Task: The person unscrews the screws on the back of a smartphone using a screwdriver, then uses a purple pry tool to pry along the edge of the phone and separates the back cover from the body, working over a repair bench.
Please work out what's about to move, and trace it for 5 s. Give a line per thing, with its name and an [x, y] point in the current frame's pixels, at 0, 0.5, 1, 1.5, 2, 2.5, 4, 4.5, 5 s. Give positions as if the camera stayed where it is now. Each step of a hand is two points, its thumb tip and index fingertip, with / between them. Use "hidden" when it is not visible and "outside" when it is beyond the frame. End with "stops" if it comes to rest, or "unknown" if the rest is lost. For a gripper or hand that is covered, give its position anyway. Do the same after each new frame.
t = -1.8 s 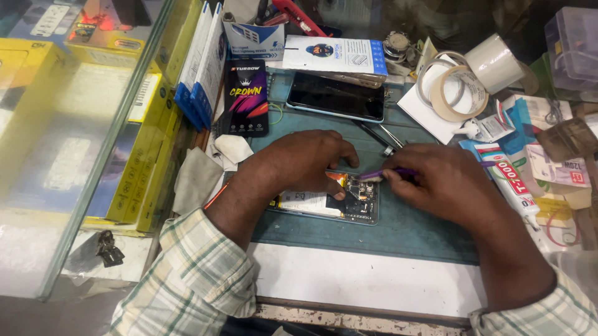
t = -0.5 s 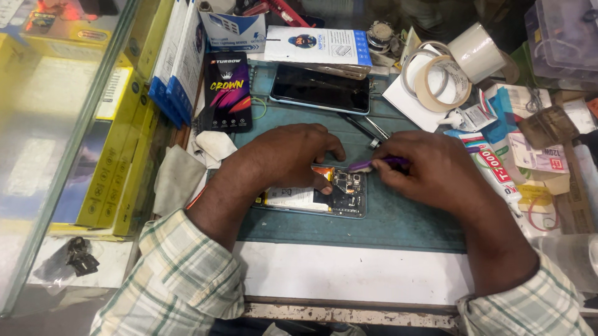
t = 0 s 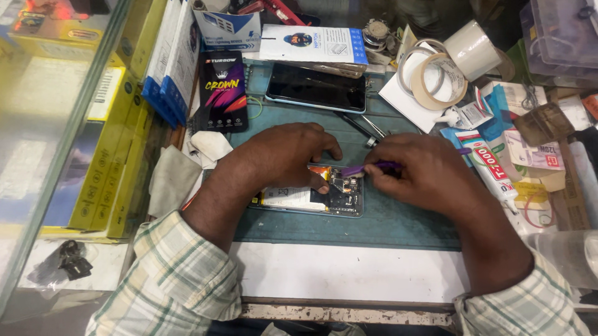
purple toothbrush: [393, 166] [395, 167] [399, 161] [394, 165] [394, 165] [399, 161] [397, 145] stops
left hand: [322, 195]/[334, 158] [323, 195]/[334, 158] [323, 195]/[335, 159] [322, 195]/[333, 158] [321, 195]/[333, 159] [325, 191]/[334, 158] [321, 189]/[313, 164] [306, 219]/[316, 164] [305, 220]/[315, 159]
right hand: [373, 175]/[374, 164] [374, 177]/[374, 166] [375, 174]/[376, 161] [375, 174]/[375, 163] [374, 175]/[374, 165] [374, 172]/[375, 161] [382, 149]/[376, 127] stops

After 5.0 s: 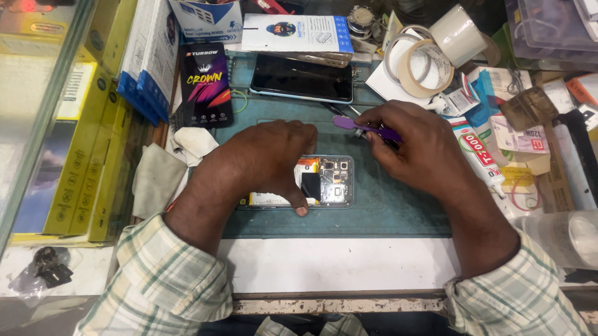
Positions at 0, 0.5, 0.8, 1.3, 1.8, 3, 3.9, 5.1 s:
light blue smartphone with back cover removed: [279, 181] [279, 182] [297, 166] [294, 138] [295, 134] [295, 137] [294, 135] [301, 146]
purple toothbrush: [388, 134] [389, 134] [394, 133] [394, 134] [415, 122] [405, 128] [415, 117] [413, 133]
left hand: [297, 213]/[305, 151] [312, 189]/[308, 161] [324, 174]/[320, 143] [325, 140]/[312, 119] [320, 141]/[306, 127] [320, 146]/[307, 129] [318, 135]/[300, 120] [313, 183]/[311, 152]
right hand: [370, 137]/[365, 120] [371, 136]/[367, 118] [372, 133]/[371, 119] [369, 131]/[370, 114] [385, 120]/[389, 106] [381, 120]/[388, 109] [396, 105]/[402, 101] [388, 128]/[393, 122]

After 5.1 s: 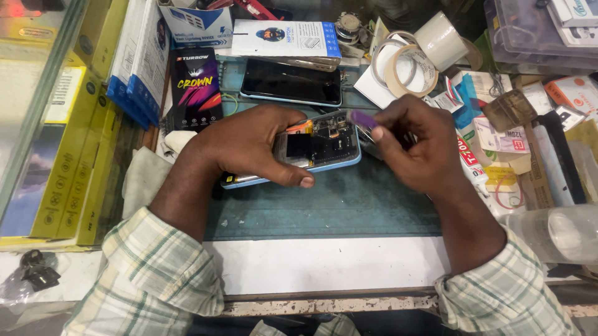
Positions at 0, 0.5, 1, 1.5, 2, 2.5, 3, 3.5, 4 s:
light blue smartphone with back cover removed: [292, 150] [291, 150] [290, 149] [290, 148] [289, 151] [289, 149] [302, 139] [305, 142] [308, 143]
purple toothbrush: [400, 136] [406, 148] [401, 149] [403, 148] [399, 153] [398, 140] [386, 150] [362, 165] [377, 158]
left hand: [304, 186]/[302, 156] [305, 186]/[305, 156] [302, 187]/[305, 154] [304, 186]/[314, 151] [304, 184]/[314, 153] [300, 176]/[316, 146] [315, 115]/[308, 138] [321, 118]/[318, 137] [323, 122]/[320, 137]
right hand: [376, 132]/[381, 126] [383, 141]/[387, 135] [375, 150]/[375, 140] [382, 148]/[381, 138] [376, 151]/[376, 142] [375, 134]/[379, 123] [356, 152]/[363, 139] [347, 164]/[349, 152] [349, 155]/[355, 145]

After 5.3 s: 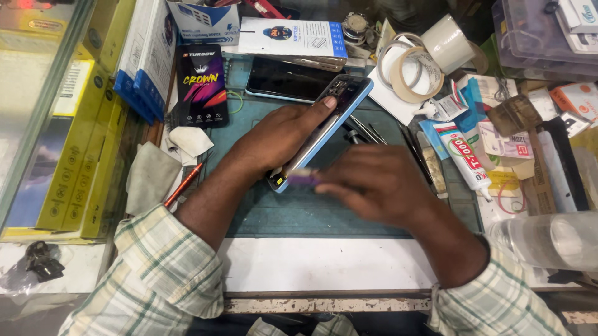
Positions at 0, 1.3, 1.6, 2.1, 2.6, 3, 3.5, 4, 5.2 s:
light blue smartphone with back cover removed: [318, 133] [326, 159] [328, 152] [351, 123] [342, 122] [327, 125] [326, 139] [326, 150] [322, 163]
purple toothbrush: [342, 184] [410, 134] [414, 134] [437, 139] [403, 162] [385, 167] [410, 146] [399, 134] [403, 167]
left hand: [330, 99]/[325, 137] [336, 131]/[337, 153] [294, 82]/[345, 126] [253, 73]/[349, 98] [350, 110]/[326, 91] [348, 116]/[328, 74] [354, 157]/[337, 86] [353, 182]/[344, 116] [346, 193]/[346, 141]
right hand: [324, 189]/[324, 175] [353, 154]/[375, 115] [364, 149]/[373, 127] [383, 136]/[399, 124] [355, 156]/[373, 147] [340, 179]/[357, 156] [386, 146]/[378, 134] [395, 129]/[390, 124] [386, 159]/[380, 159]

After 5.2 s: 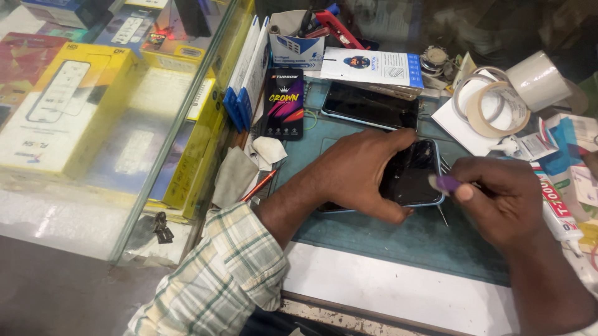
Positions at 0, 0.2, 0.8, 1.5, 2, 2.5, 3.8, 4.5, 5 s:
purple toothbrush: [478, 196] [474, 170] [471, 173] [472, 182] [474, 172] [472, 183] [477, 184] [475, 185] [469, 200]
right hand: [456, 183]/[449, 183] [462, 168]/[456, 170] [460, 168]/[450, 169] [459, 178]/[453, 181] [461, 167]/[456, 173] [458, 171]/[451, 176] [462, 170]/[454, 177] [468, 172]/[460, 186] [461, 195]/[452, 200]

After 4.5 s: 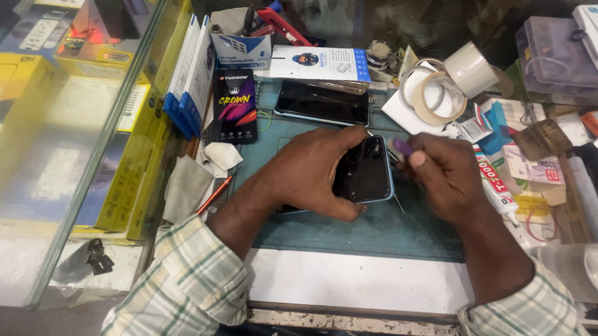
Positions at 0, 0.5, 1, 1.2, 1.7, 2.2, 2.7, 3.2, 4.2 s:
purple toothbrush: [424, 166] [420, 181] [416, 163] [412, 180] [428, 166] [419, 156] [413, 172] [425, 161] [402, 175]
right hand: [416, 154]/[411, 168] [412, 176]/[405, 183] [404, 163]/[407, 167] [403, 178]/[403, 178] [416, 160]/[407, 166] [409, 153]/[408, 163] [402, 166]/[405, 172] [407, 159]/[406, 165] [398, 166]/[409, 174]

